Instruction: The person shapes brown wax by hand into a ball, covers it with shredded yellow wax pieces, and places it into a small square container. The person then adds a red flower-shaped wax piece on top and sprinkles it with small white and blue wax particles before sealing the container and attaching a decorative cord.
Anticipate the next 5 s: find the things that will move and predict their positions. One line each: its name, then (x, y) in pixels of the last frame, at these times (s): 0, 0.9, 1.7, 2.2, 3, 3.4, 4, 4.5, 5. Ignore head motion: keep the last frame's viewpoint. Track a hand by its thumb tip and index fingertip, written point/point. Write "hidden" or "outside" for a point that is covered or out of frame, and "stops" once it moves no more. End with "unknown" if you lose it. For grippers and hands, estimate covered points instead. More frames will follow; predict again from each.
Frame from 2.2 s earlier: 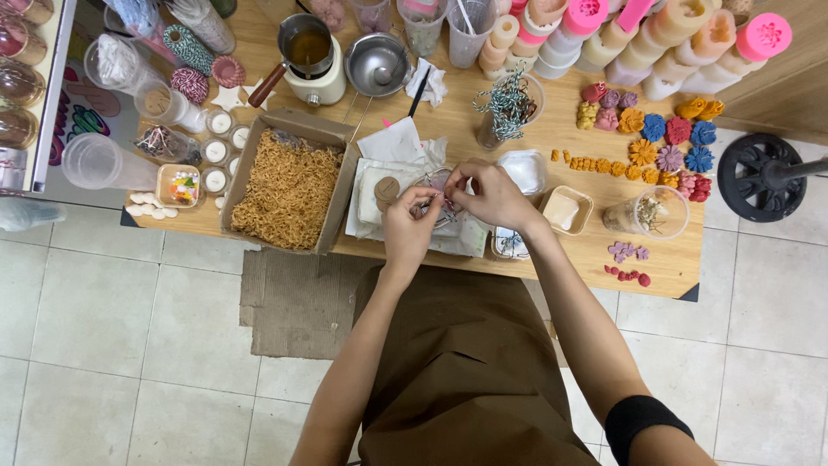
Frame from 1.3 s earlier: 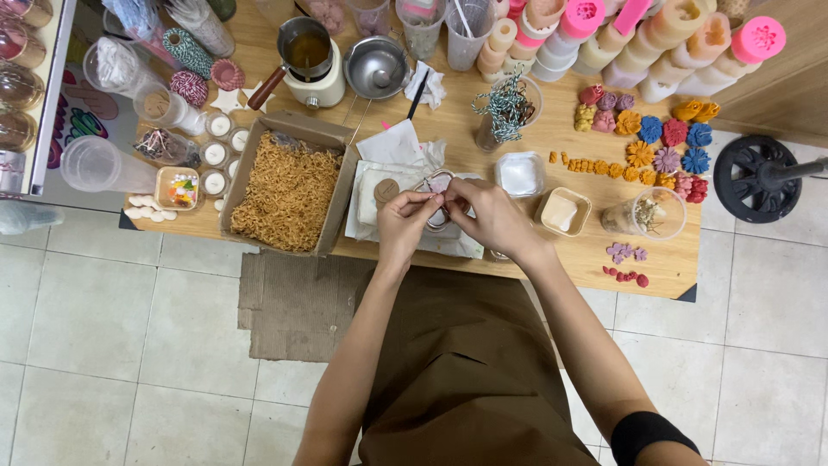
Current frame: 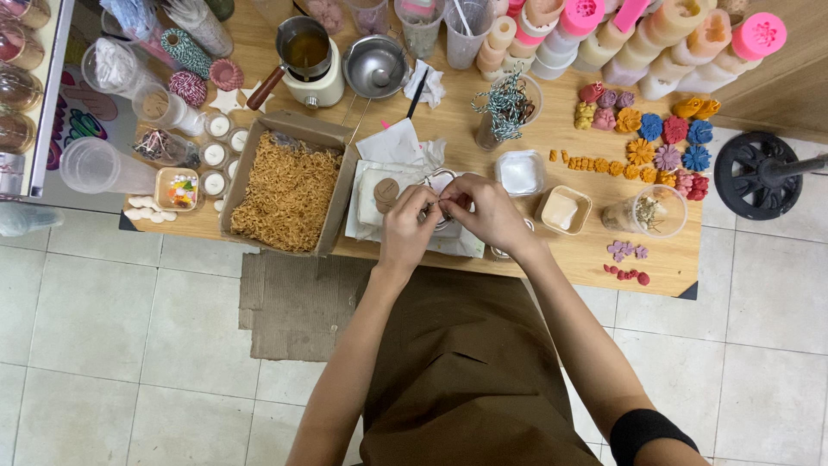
left hand: (437, 205)/(433, 201) (435, 201)/(432, 198) (437, 201)/(432, 199) (438, 201)/(433, 200) (438, 212)/(433, 210) (437, 215)/(432, 214) (414, 230)/(404, 208) (458, 244)/(447, 234) (452, 235)/(447, 209)
right hand: (446, 207)/(446, 200) (450, 196)/(443, 193) (452, 187)/(450, 179) (453, 195)/(444, 185) (458, 189)/(460, 191) (460, 191)/(463, 192) (459, 203)/(462, 182) (462, 202)/(462, 192) (462, 212)/(466, 201)

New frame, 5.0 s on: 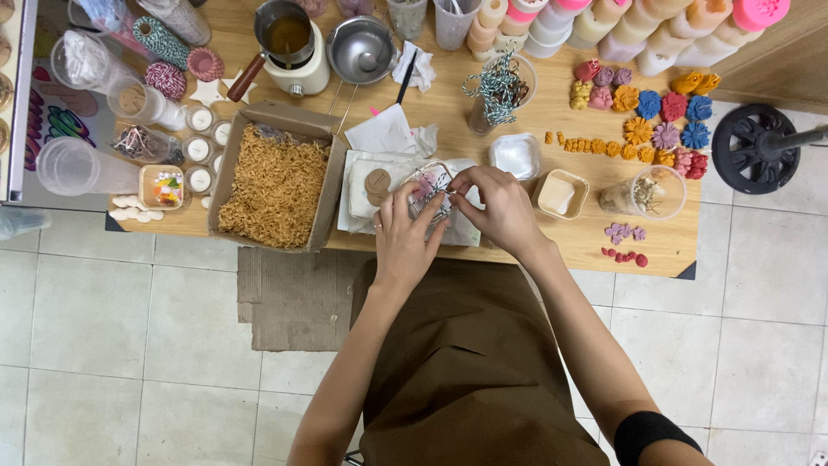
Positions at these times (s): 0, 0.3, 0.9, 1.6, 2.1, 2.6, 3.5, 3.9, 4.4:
small clear-lidded square box with pink wax flower: (430, 192) (434, 192) (451, 188) (576, 240) (559, 212) (555, 207) (550, 211) stops
red and white twine: (435, 190) (436, 190) (452, 188) (574, 240) (560, 213) (556, 206) (550, 210) stops
square kraft paper container: (561, 194) (561, 194) (561, 194) (561, 194) (561, 194) (561, 194) (574, 166) (498, 164) (439, 171)
left hand: (446, 223)/(440, 196) (449, 231)/(422, 181) (449, 225)/(415, 158) (489, 226)/(486, 162) (476, 229)/(472, 171) (471, 236)/(468, 178) (449, 243)/(437, 198) (433, 319)/(441, 303) (400, 387)/(418, 362)
right hand: (455, 199)/(459, 187) (462, 201)/(464, 179) (469, 227)/(450, 153) (581, 272)/(576, 220) (560, 240)/(564, 195) (557, 239)/(563, 184) (597, 172)/(606, 167) (526, 178)/(534, 172) (459, 180)/(467, 177)

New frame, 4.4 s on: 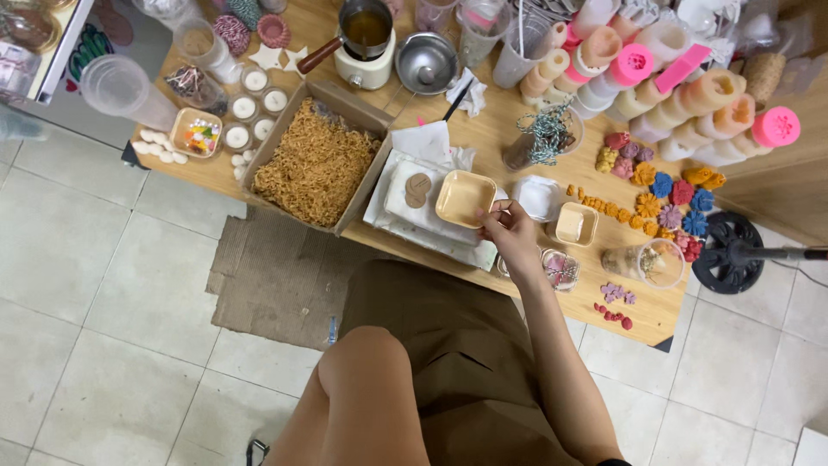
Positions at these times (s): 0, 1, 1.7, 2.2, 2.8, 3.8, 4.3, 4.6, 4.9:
square kraft paper container: (466, 199) (441, 191) (452, 191) stops
clump of yellow crinkled shreds: hidden hidden hidden hidden (316, 160) (362, 112) (397, 107) (403, 173) (457, 178)
left hand: (453, 386)/(474, 366) (308, 197)/(299, 187) (264, 204)/(268, 177) (298, 177)/(295, 175) (288, 184)/(273, 170) (334, 159)/(310, 147) (303, 139)/(292, 110) (376, 123)/(402, 104) (440, 157)/(439, 127)
right hand: (482, 213)/(490, 212) (414, 218)/(425, 194) (340, 169)/(336, 155) (331, 198)/(315, 146) (343, 178)/(328, 137) (365, 112)/(371, 109) (399, 114)/(395, 105) (404, 182)/(382, 137) (438, 150)/(442, 104)

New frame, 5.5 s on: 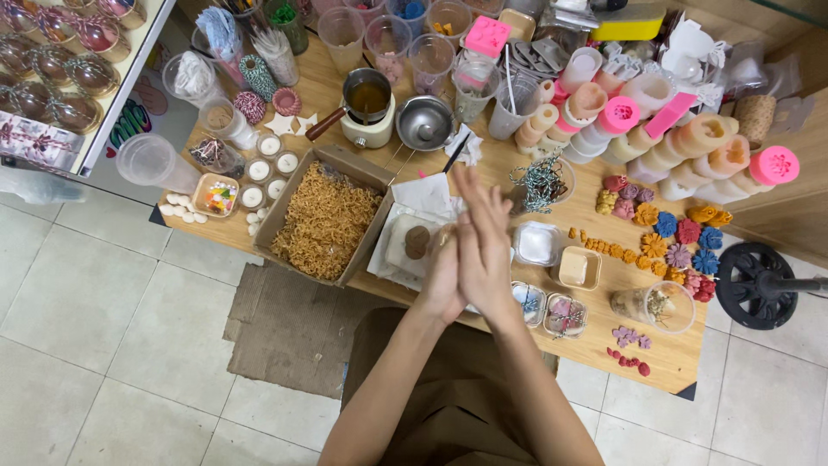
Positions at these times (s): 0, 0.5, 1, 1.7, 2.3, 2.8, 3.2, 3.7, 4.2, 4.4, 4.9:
clump of yellow crinkled shreds: hidden hidden hidden hidden (462, 250) (486, 232) (479, 234) (481, 239) (478, 240) (475, 238) (471, 247)
left hand: (463, 218)/(490, 198) (463, 221)/(484, 192) (465, 212)/(499, 189) (456, 229)/(488, 214) (450, 205)/(491, 209) (470, 244)/(465, 224) (471, 242)/(469, 232) (475, 250)/(469, 228) (465, 245)/(464, 234) (457, 243)/(456, 234) (471, 252)/(457, 210)
right hand: (465, 216)/(461, 173) (455, 229)/(454, 184) (447, 245)/(444, 202) (468, 230)/(456, 194) (487, 230)/(477, 203) (496, 245)/(498, 231) (484, 251)/(487, 226) (489, 252)/(493, 227) (493, 249)/(494, 231) (491, 247)/(494, 226) (488, 257)/(493, 219)

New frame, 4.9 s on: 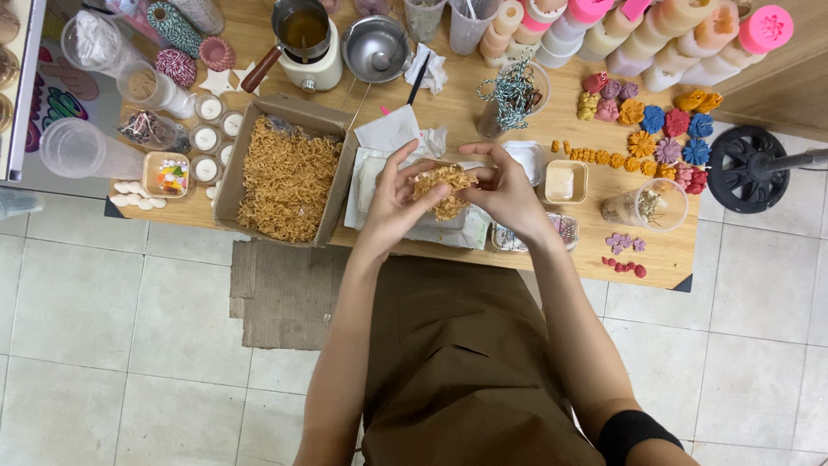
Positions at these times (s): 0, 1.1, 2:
left hand: (443, 194)/(421, 150) (410, 180)/(417, 166) (438, 226)/(430, 192)
right hand: (463, 194)/(462, 152) (461, 177)/(466, 163) (453, 193)/(453, 180)

